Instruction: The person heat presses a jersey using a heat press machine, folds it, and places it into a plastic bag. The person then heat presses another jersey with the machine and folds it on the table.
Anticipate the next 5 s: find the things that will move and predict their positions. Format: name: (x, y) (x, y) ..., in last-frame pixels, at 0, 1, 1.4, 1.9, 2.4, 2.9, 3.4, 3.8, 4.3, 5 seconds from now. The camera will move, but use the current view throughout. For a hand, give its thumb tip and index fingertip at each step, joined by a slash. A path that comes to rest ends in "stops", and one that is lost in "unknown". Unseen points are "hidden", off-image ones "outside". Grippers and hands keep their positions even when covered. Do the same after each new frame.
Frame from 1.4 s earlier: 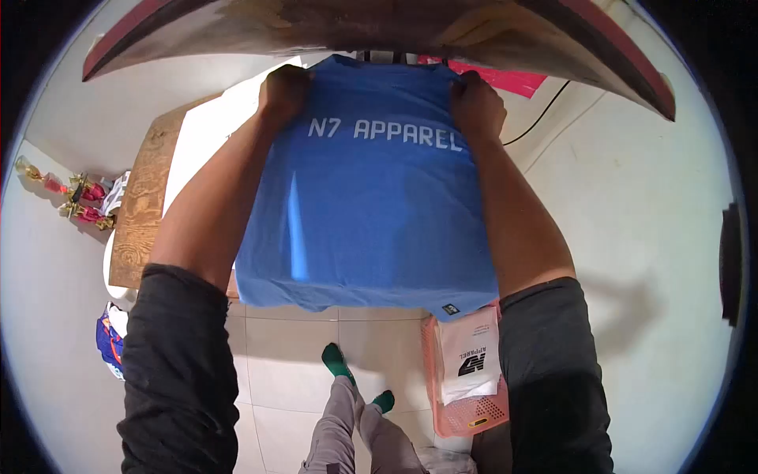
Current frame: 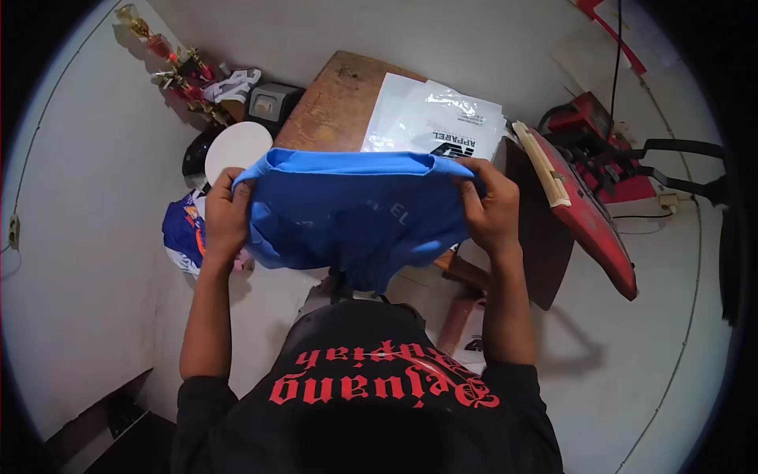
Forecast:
blue jersey: (355, 213) (403, 107) (402, 118) (396, 124) (382, 138) (384, 138) (394, 140) (395, 124) stops
left hand: (248, 178)/(252, 182) (466, 202)/(481, 181) (375, 158)/(377, 139) (313, 170)/(321, 153) (287, 158)/(290, 151) (281, 162)/(289, 155) (281, 162)/(291, 155) (286, 140)/(288, 135) (306, 116)/(306, 111) (439, 138)/(433, 130)
right hand: (461, 179)/(456, 166) (485, 101)/(480, 94) (438, 129)/(437, 122) (411, 195)/(422, 181) (428, 236)/(436, 234) (431, 228)/(435, 223) (443, 220)/(447, 221) (476, 169)/(476, 177) (475, 134)/(488, 139) (474, 135)/(476, 132)

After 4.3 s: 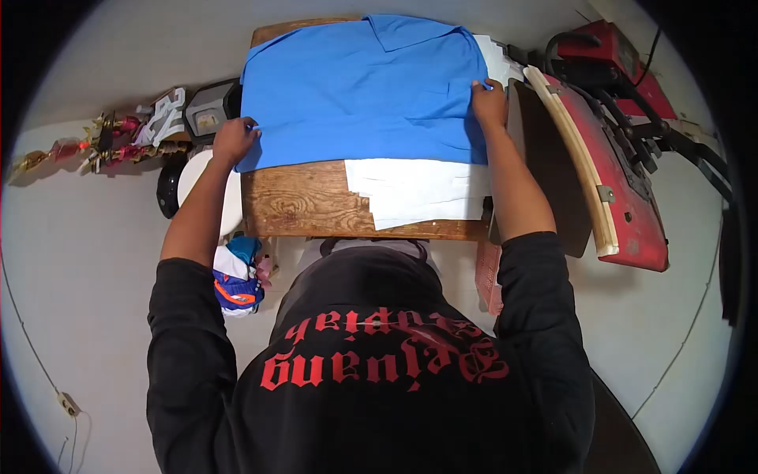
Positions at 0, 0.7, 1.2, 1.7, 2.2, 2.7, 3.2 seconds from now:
blue jersey: (365, 95) (371, 88) (377, 80) (373, 88) (374, 88) (374, 90) (371, 84)
left hand: (258, 133)/(254, 125) (428, 95)/(417, 84) (409, 110)/(407, 103) (415, 131)/(399, 117) (417, 138)/(410, 147) (411, 146)/(402, 146) (383, 131)/(385, 109)
right hand: (473, 82)/(488, 81) (471, 81)/(472, 75) (485, 121)/(479, 111) (473, 145)/(473, 139) (478, 152)/(479, 144) (480, 157)/(481, 148) (435, 139)/(441, 117)

